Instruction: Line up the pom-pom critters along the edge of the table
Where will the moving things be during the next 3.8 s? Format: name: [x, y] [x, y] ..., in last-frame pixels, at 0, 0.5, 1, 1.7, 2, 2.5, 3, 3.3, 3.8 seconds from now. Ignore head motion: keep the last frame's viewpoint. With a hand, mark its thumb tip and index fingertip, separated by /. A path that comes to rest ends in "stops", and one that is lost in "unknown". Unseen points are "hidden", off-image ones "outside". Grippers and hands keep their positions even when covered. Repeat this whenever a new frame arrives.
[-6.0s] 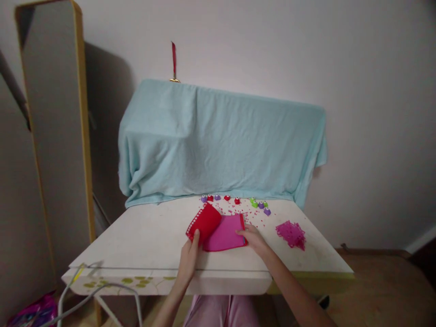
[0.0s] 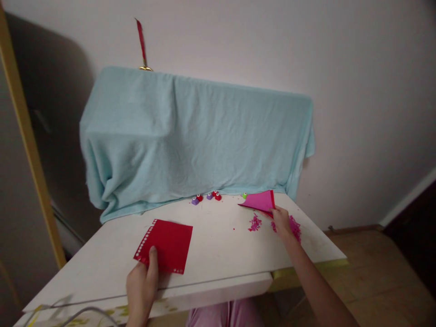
stack of pink and red paper sheets: [260, 202] [259, 201] [244, 198] [246, 200] [247, 201] [255, 207] [271, 221] [244, 231] [287, 223]
right hand: [268, 210]/[264, 208] [267, 210]/[267, 212] [253, 203]/[250, 202] unknown

